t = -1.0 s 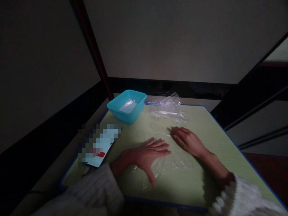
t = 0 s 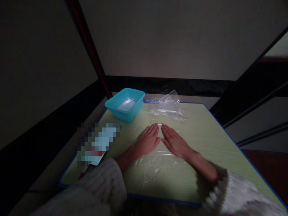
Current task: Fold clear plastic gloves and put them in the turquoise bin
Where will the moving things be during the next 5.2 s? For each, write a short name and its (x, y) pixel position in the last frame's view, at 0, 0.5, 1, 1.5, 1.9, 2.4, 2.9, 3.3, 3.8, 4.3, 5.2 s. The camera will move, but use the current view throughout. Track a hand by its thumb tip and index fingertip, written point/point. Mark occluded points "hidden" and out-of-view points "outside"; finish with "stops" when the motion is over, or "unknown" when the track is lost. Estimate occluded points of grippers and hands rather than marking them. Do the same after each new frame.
left hand: (161, 139)/(159, 128) (161, 140)/(158, 128) (159, 140)/(157, 127) (161, 143)/(160, 132) (162, 145)/(160, 131) (161, 146)/(161, 134) (166, 162)/(167, 143) (156, 172)/(160, 149) (149, 176)/(148, 163) (139, 172)/(141, 173) (138, 173)/(140, 175)
right hand: (160, 140)/(160, 128) (171, 141)/(171, 127) (175, 135)/(171, 124) (162, 145)/(157, 133) (164, 149)/(161, 133) unknown

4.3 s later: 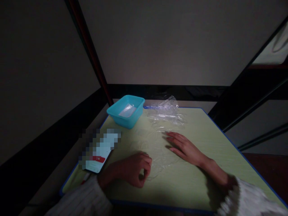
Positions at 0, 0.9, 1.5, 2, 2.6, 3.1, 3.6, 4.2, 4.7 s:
left hand: (141, 179)/(143, 180) (140, 179)/(142, 182) (146, 167)/(149, 171) (146, 182)/(148, 170) (143, 175)/(144, 178) (153, 152)/(155, 153) (151, 148)/(156, 140) (151, 148)/(156, 147) (153, 155)/(154, 140)
right hand: (169, 149)/(164, 141) (168, 158)/(164, 157) (166, 162)/(163, 161) (167, 163)/(163, 161) (168, 165)/(163, 164) (168, 164)/(164, 165) (168, 169)/(161, 165) (164, 183)/(155, 172) (166, 166)/(157, 148)

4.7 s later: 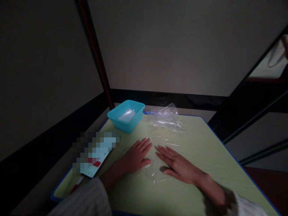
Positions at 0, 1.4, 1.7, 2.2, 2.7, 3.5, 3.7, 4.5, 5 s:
clear plastic glove: (154, 160) (156, 158) (156, 159) (157, 158) (157, 159) (158, 160) (158, 159) (159, 161) (161, 162)
left hand: (150, 162)/(152, 146) (145, 134)/(145, 137) (143, 141)/(145, 141) (150, 148)/(155, 144) (152, 148)/(155, 139) (144, 140)/(148, 139) (144, 142)/(149, 143) (151, 152)/(159, 144) (155, 157)/(159, 143)
right hand: (162, 175)/(155, 155) (173, 142)/(172, 141) (174, 144)/(172, 146) (173, 143)/(172, 146) (173, 142)/(171, 146) (177, 142)/(173, 144) (178, 143)/(174, 145) (163, 157)/(158, 143) (172, 159)/(167, 140)

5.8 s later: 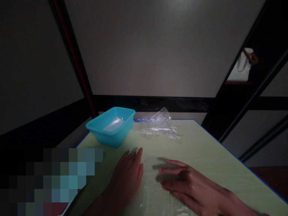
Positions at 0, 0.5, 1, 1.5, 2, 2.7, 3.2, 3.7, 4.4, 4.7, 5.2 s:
clear plastic glove: (155, 183) (156, 178) (157, 188) (157, 188) (157, 190) (160, 190) (160, 190) (156, 195) (157, 196) (156, 183) (158, 192)
left hand: (139, 163)/(144, 150) (153, 186)/(160, 163) (145, 168)/(150, 158) (144, 166)/(148, 150) (136, 160)/(140, 144) (162, 200)/(167, 175) (158, 199)/(164, 170) (145, 172)/(146, 152) (144, 170)/(147, 150) outside/(190, 209) outside
right hand: (174, 195)/(161, 192) outside/(157, 210) (169, 163)/(160, 160) (171, 162)/(162, 158) (158, 172)/(150, 153) (163, 160)/(157, 144) (164, 162)/(156, 149) (161, 184)/(152, 158) (164, 177)/(160, 150) (164, 176)/(159, 151) (164, 179)/(159, 151)

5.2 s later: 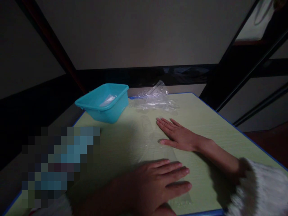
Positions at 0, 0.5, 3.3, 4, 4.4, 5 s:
left hand: outside/(193, 187) (177, 207)/(187, 186) (137, 139)/(144, 134) (137, 137)/(142, 137) (136, 139)/(142, 137) (138, 136)/(142, 136)
right hand: (159, 144)/(155, 123) (160, 145)/(155, 123) (193, 189)/(184, 193) (167, 143)/(170, 143) (193, 206)/(181, 199) (172, 164)/(172, 167)

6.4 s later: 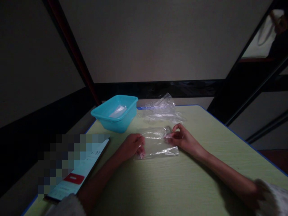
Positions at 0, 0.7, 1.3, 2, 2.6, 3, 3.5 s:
left hand: (144, 139)/(144, 144) (143, 136)/(145, 139) (147, 135)/(142, 129) (145, 144)/(143, 131) (141, 151)/(141, 134) (140, 151)/(138, 131) (140, 156)/(139, 132)
right hand: (167, 140)/(174, 131) (170, 142)/(162, 126) (170, 136)/(165, 125) (170, 135)/(167, 130) (173, 136)/(166, 129) stops

